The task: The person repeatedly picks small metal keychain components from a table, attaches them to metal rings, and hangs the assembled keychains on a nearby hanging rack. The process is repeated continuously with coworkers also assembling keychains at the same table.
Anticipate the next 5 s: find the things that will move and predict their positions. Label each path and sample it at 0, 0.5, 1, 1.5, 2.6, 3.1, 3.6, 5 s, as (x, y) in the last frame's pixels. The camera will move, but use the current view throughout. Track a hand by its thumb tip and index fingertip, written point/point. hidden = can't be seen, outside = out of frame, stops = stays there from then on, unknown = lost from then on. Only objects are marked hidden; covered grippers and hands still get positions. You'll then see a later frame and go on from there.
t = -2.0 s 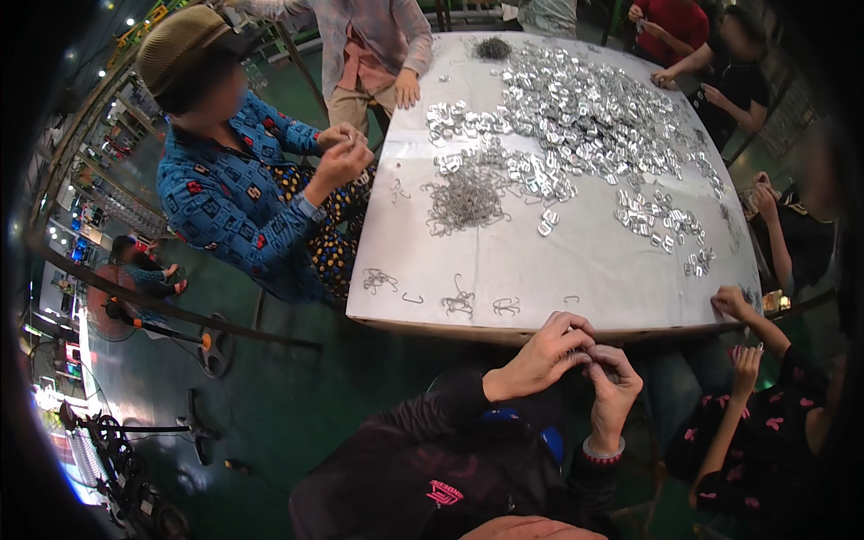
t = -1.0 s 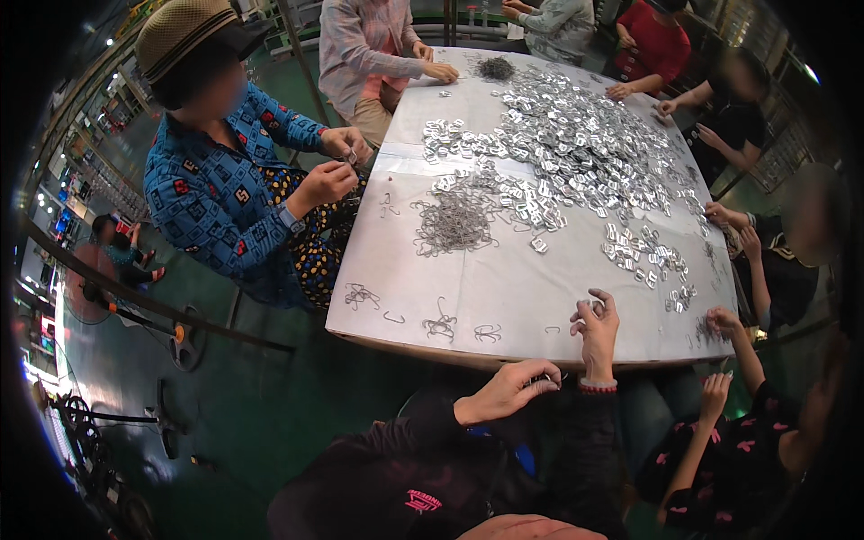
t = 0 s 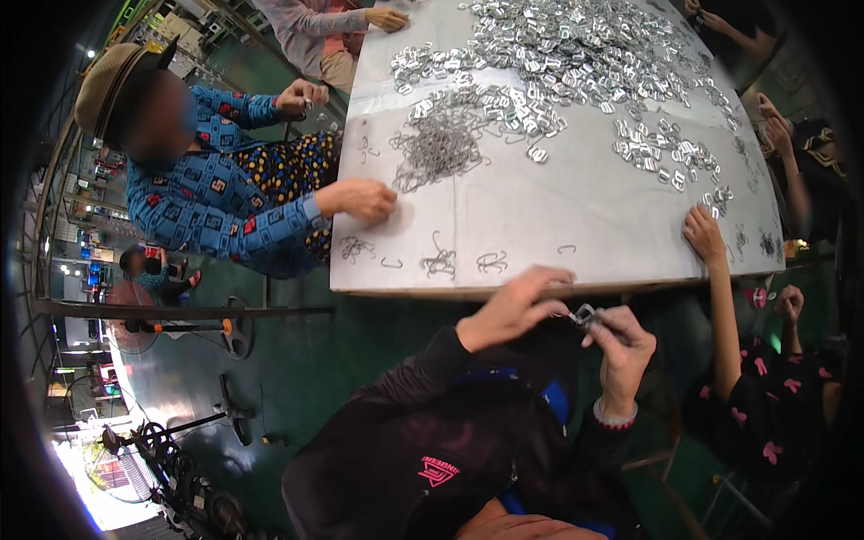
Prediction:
long chain of metal buckles and hooks: (578, 317) (574, 314) (595, 325) (587, 327) (588, 306) (583, 299) (591, 303) (581, 324)
left hand: (565, 304)/(569, 281) (515, 149)/(512, 147) (589, 327)/(593, 319) (577, 331)/(583, 322) (578, 315)/(581, 306) (517, 177)/(519, 166) (478, 139)/(481, 135) (593, 318)/(595, 308)
right hand: (592, 328)/(595, 314) (590, 328)/(594, 314) (600, 324)/(606, 313) (623, 310)/(620, 302) (607, 307)/(607, 291) (609, 306)/(610, 293) (609, 310)/(612, 296) (603, 320)/(606, 305)

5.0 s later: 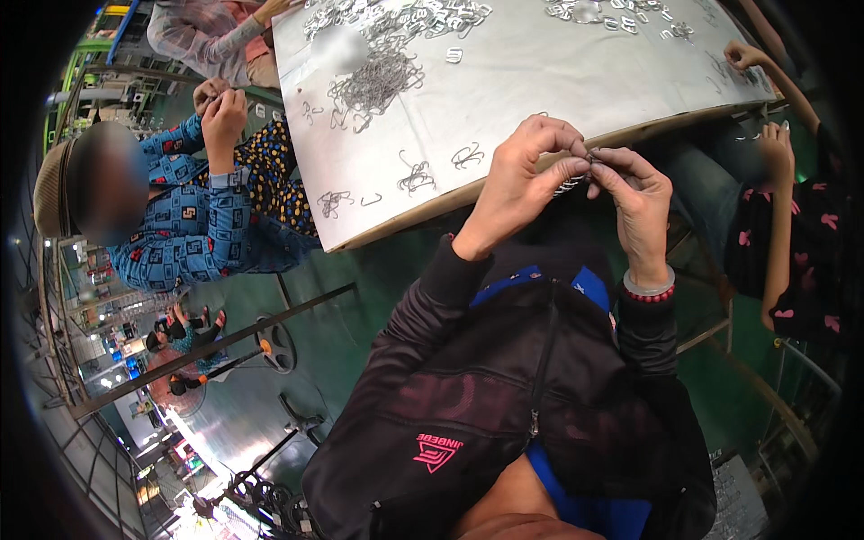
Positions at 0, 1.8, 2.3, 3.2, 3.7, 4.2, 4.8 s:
long chain of metal buckles and hooks: (574, 178) (579, 154) (562, 160) (586, 158) (562, 171) (556, 178) (563, 159)
silver metal buckle: hidden hidden hidden hidden (557, 12) (553, 34) (569, 137)
left hand: (583, 166)/(581, 155) (570, 167)/(568, 160) (468, 40)/(464, 39) (581, 157)/(580, 148) (555, 172)/(559, 170) (548, 183)/(553, 179) (556, 161)/(559, 153)
right hand: (596, 167)/(592, 151) (593, 152)/(590, 136) (591, 167)/(590, 151) (594, 163)/(595, 150) (618, 85)/(614, 68) (559, 43)/(558, 41) (583, 146)/(583, 131)

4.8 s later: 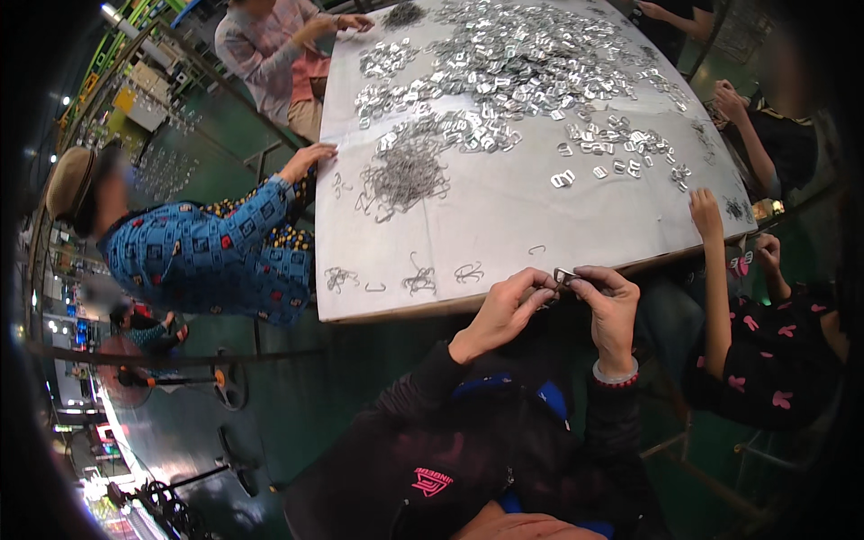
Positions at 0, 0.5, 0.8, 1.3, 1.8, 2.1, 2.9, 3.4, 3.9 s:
long chain of metal buckles and hooks: (553, 292) (547, 287) (554, 288) (554, 295) (537, 316) (546, 322) (549, 298) (537, 307) (574, 306)
silver metal buckle: (564, 278) (552, 268) (556, 272) (563, 282) (550, 310) hidden hidden hidden hidden
silver metal buckle: (567, 177) (567, 177) (567, 177) (567, 177) (567, 177) (567, 177) (567, 177) (575, 179) (585, 280)
left hand: (547, 293)/(551, 286) (541, 296)/(544, 286) (539, 294)/(546, 278) (471, 162)/(468, 159) (494, 237)/(496, 237) (543, 323)/(542, 314) (549, 304)/(548, 295) (540, 306)/(541, 303) (575, 300)/(574, 296)
right hand: (573, 284)/(575, 270) (562, 282)/(564, 273) (566, 289)/(569, 281) (566, 304)/(570, 295) (560, 318)/(563, 309) (556, 320)/(558, 312) (576, 286)/(574, 275) (580, 181)/(577, 167) (600, 289)/(601, 276)

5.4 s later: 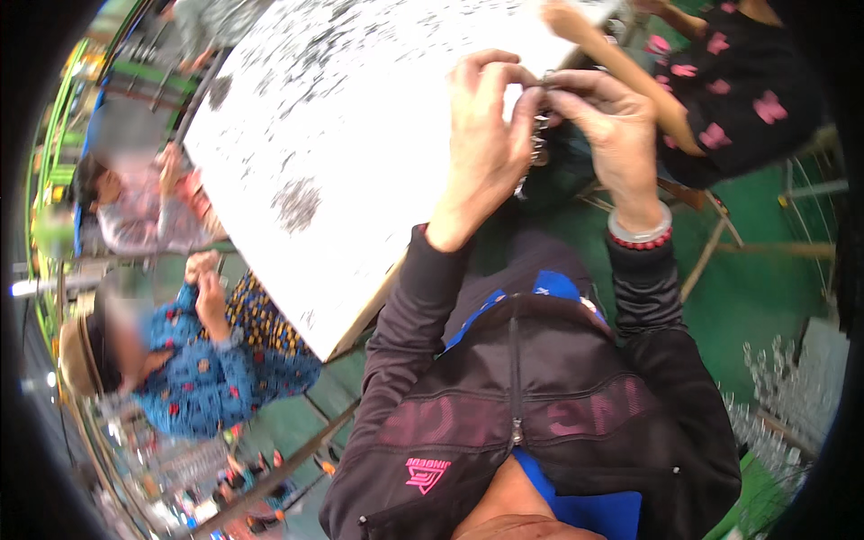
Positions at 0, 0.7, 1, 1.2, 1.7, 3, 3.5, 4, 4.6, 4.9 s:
long chain of metal buckles and hooks: (536, 139) (753, 312) (766, 451) (752, 502) hidden (775, 487) stops
left hand: (530, 92)/(523, 82) (630, 181)/(631, 176) (546, 168)/(545, 166) (519, 148)/(525, 143) (515, 146)/(523, 141) (513, 143)/(522, 139) (515, 147)/(522, 142) (514, 147)/(522, 142) (512, 145)/(521, 141) (514, 156)/(518, 155)

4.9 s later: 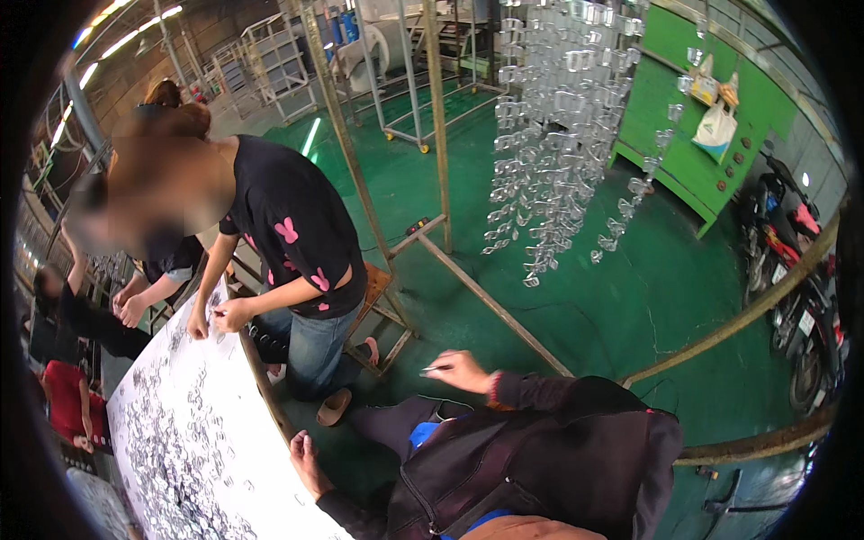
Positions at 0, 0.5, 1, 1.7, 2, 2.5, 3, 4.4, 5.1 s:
short chain of metal buckles and hooks: (432, 369) (342, 479) (331, 465) (338, 483) (333, 481) (318, 471) (318, 477) (316, 487) (326, 487)
silver metal buckle: hidden (250, 486) (250, 486) (260, 471) (298, 471) (310, 475) (310, 482) hidden hidden
left hand: (308, 437)/(309, 432) (342, 485)/(333, 487) (336, 475)/(330, 474) (344, 484)/(337, 484) (332, 484)/(327, 484) (331, 474)/(328, 475) (310, 538)/(307, 538) (317, 490)/(312, 491) (332, 492)/(328, 489)
right hand: (428, 373)/(430, 370) (349, 480)/(353, 479) (328, 451)/(324, 453) (270, 474)/(262, 471) (305, 467)/(295, 465) (317, 463)/(309, 467) (314, 469)/(307, 470) (324, 475)/(315, 478) (236, 513)/(230, 523)

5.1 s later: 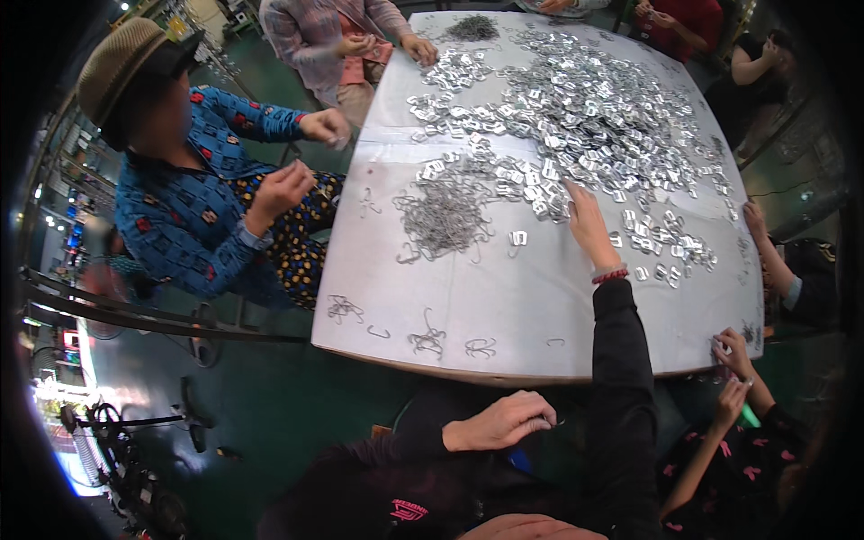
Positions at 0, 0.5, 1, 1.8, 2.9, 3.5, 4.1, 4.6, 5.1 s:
short chain of metal buckles and hooks: (553, 423) (554, 426) (549, 432) (548, 453) (551, 460) (546, 461) (544, 444) (568, 410) (556, 406)
silver metal buckle: hidden hidden hidden hidden (610, 308) (592, 335) (591, 356) (578, 400) (561, 403)
silver metal buckle: hidden hidden hidden hidden (604, 315) (588, 341) (580, 352) stops
left hand: (544, 425)/(549, 421) (556, 436)/(556, 431) (548, 447)/(548, 440) (540, 457)/(543, 451) (541, 462)/(542, 458) (539, 465)/(543, 459) (545, 446)/(551, 442) (557, 416)/(560, 410) (515, 314)/(505, 303)
right hand: (575, 208)/(566, 187) (587, 242)/(576, 227) (610, 256)/(600, 227) (597, 286)/(600, 261) (604, 319)/(605, 306) (591, 333)/(586, 322) (587, 357)/(595, 331) (579, 409)/(590, 388) (568, 412)/(574, 402)

